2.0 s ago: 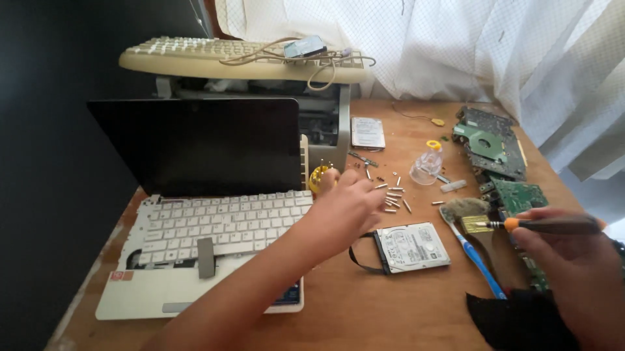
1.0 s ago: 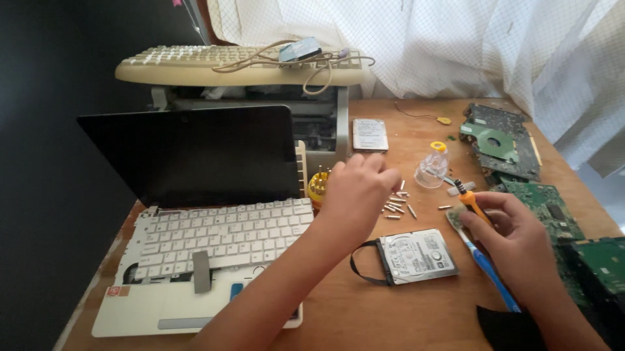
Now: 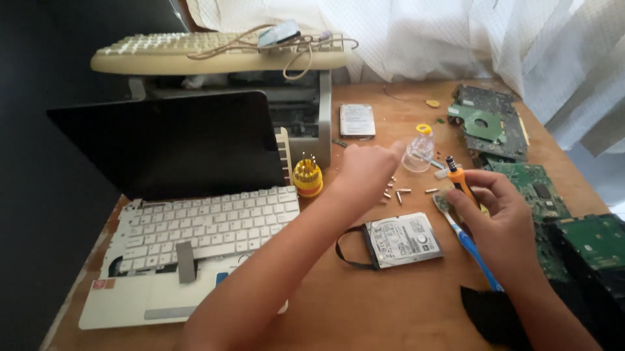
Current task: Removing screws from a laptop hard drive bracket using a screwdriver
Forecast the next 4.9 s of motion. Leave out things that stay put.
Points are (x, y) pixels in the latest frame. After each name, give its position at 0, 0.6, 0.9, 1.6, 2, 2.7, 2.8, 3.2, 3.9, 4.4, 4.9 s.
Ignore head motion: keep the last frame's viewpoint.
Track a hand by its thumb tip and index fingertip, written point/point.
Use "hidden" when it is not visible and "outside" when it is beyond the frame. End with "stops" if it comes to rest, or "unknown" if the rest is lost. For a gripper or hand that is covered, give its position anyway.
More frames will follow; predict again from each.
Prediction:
orange and black screwdriver: (464, 188) (466, 188) (461, 191) (455, 192) (456, 193) (455, 195) (454, 196) (454, 194) (449, 198) (445, 199) (441, 200)
left hand: (376, 172)/(394, 153) (361, 184)/(377, 183) (344, 191)/(359, 189) (368, 167)/(372, 169) (367, 176)/(378, 174) (370, 176)/(376, 170) (377, 171)/(379, 169) (404, 172)/(394, 171) (399, 184)/(396, 186) (396, 187)/(389, 191) (397, 189)/(393, 191)
right hand: (451, 193)/(459, 181) (453, 192)/(461, 178) (448, 195)/(457, 182) (446, 198)/(453, 184) (444, 199)/(451, 184) (443, 200)/(447, 185) (441, 202)/(448, 186) (440, 199)/(453, 180) (440, 203)/(451, 192) (437, 206)/(450, 191) (435, 208)/(444, 191)

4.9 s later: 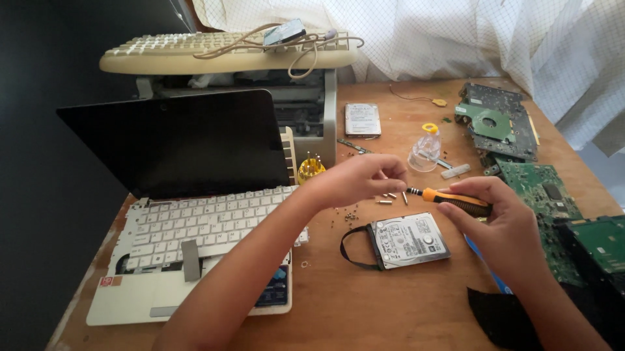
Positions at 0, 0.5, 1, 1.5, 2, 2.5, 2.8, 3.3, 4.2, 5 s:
orange and black screwdriver: (449, 199) (512, 175) (493, 182) (527, 191) (503, 175) (464, 171) (457, 174) (456, 175) (445, 191) (440, 187)
hard drive in metal bracket with black pull strap: (409, 240) (416, 241) (417, 241) (430, 254) (414, 243) (408, 237) (410, 238) (414, 241) stops
silver screwdriver bit: (404, 189) (453, 173) (437, 184) (470, 222) (449, 219) (429, 216) (425, 219) (427, 223) (425, 231) (419, 224)
left hand: (404, 188)/(400, 189) (422, 265)/(406, 224) (422, 268)/(413, 214) (439, 251)/(442, 244) (413, 249)/(417, 227) (406, 242)/(411, 220) (406, 242)/(414, 219) (410, 248)/(418, 223) (401, 253)/(421, 229) (393, 256)/(418, 221)
right hand: (443, 207)/(452, 190) (513, 172)/(536, 158) (491, 181)/(517, 161) (517, 181)/(549, 160) (471, 183)/(506, 139) (447, 166)/(472, 139) (439, 172)/(461, 141) (437, 177)/(457, 139) (432, 214)/(441, 160) (427, 212)/(440, 158)

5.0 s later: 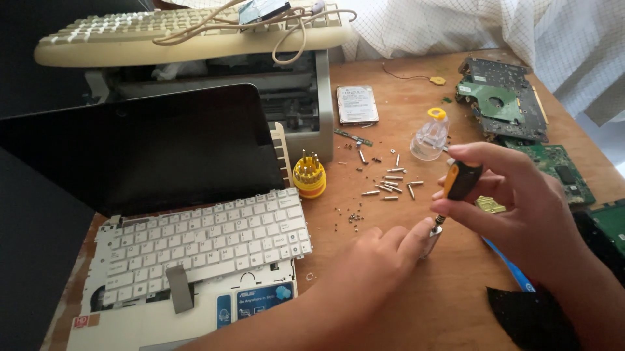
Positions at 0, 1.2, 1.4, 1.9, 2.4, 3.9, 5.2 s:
orange and black screwdriver: (457, 185) (458, 188) (461, 187) (456, 186) (465, 182) (503, 154) (504, 155)
hard drive in metal bracket with black pull strap: (423, 248) (422, 249) (420, 246) (421, 246) (420, 247) (412, 271) (417, 276)
silver screwdriver bit: (435, 229) (436, 231) (434, 227) (434, 228) (435, 226) (446, 201) hidden
left hand: (402, 259)/(428, 220) (418, 257)/(430, 225) (396, 259)/(422, 224) (397, 258)/(430, 221) (401, 255)/(427, 220) (448, 299)/(461, 285) (369, 177)/(370, 180)
right hand: (442, 213)/(456, 153) (443, 221)/(464, 159) (451, 215)/(461, 162) (442, 219)/(454, 150) (459, 216)/(464, 148) (487, 168)/(525, 116) (493, 158)/(502, 142)

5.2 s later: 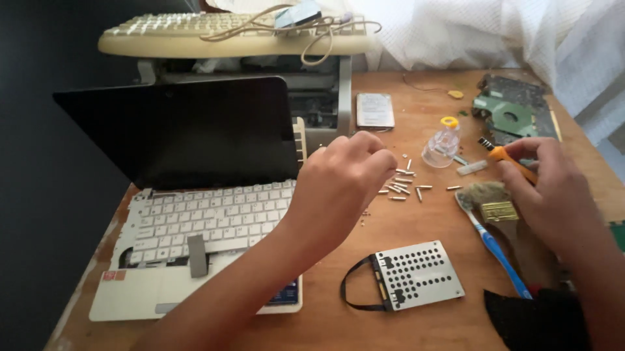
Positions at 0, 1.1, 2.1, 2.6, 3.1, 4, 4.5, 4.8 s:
orange and black screwdriver: (514, 164) (513, 167) (505, 161) (509, 158) (503, 162) (486, 164) (486, 163) (479, 171)
silver screwdriver bit: (453, 187) hidden (466, 135) hidden hidden hidden hidden hidden
silver screwdriver bit: (376, 154) (376, 154) (376, 154) hidden hidden (445, 149) (447, 149) (451, 141)
left hand: (380, 167)/(381, 170) (464, 170)/(463, 175) (463, 133)/(465, 132) (435, 121)/(436, 120) (372, 132)/(392, 130) (436, 150)/(436, 151) (432, 149)/(441, 149) (418, 160)/(441, 153)
right hand: (503, 166)/(513, 152) (495, 172)/(507, 159) (498, 164)/(499, 150) (501, 162)/(505, 147) (495, 166)/(497, 152) (477, 169)/(479, 154) (477, 167)/(479, 151) (470, 175)/(470, 164)

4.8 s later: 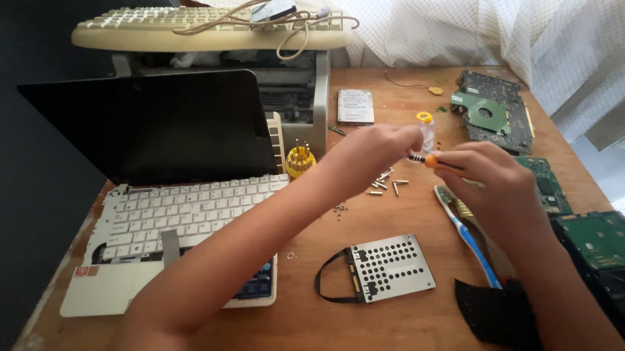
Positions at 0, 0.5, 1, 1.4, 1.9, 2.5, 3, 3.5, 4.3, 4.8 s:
orange and black screwdriver: (445, 167) (473, 147) (469, 159) (464, 169) (461, 171) (442, 178) (435, 174) stops
hard drive in metal bracket with black pull strap: (392, 268) (397, 268) (394, 228) (392, 225) (394, 226) (390, 225) stops
silver screwdriver bit: (416, 138) (423, 125) (421, 195) (414, 208) (408, 206) (398, 204) (397, 204) (395, 198) (396, 201) (397, 203)
left hand: (390, 157)/(411, 150) (391, 309)/(404, 270) (383, 245)/(394, 214) (354, 244)/(393, 208) (356, 246)/(394, 209) (357, 245)/(393, 206) (356, 243)/(392, 205) stops
right hand: (438, 171)/(437, 160) (469, 155)/(491, 127) (463, 151)/(495, 128) (448, 168)/(489, 136) (443, 174)/(488, 139) (418, 186)/(454, 146) (418, 192)/(437, 141) (433, 185)/(442, 141) (413, 196)/(437, 137) (417, 198)/(429, 133)

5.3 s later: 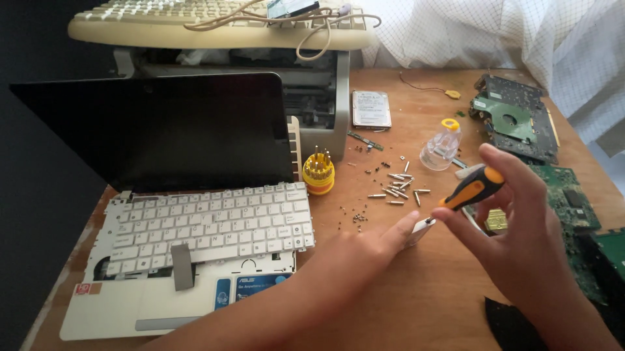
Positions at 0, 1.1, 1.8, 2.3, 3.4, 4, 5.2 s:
orange and black screwdriver: (469, 191) (359, 206) (356, 206) (495, 161) (490, 182) (478, 185) (490, 192)
hard drive in metal bracket with black pull strap: (414, 234) (412, 239) (417, 252) (412, 234) (413, 236) stops
silver screwdriver bit: hidden (325, 182) (323, 184) (419, 173) (435, 219) (432, 223) (434, 228)
left hand: (376, 250)/(414, 214) (384, 255)/(419, 217) (403, 261)/(421, 240) (377, 254)/(411, 217) (380, 253)/(413, 216) (378, 253)/(414, 219) (382, 255)/(415, 221)
right hand: (441, 219)/(489, 154) (423, 213)/(417, 200) (362, 214)/(369, 208) (493, 180)/(529, 102) (483, 187)/(522, 139) (455, 211)/(516, 166) (487, 211)/(534, 170)

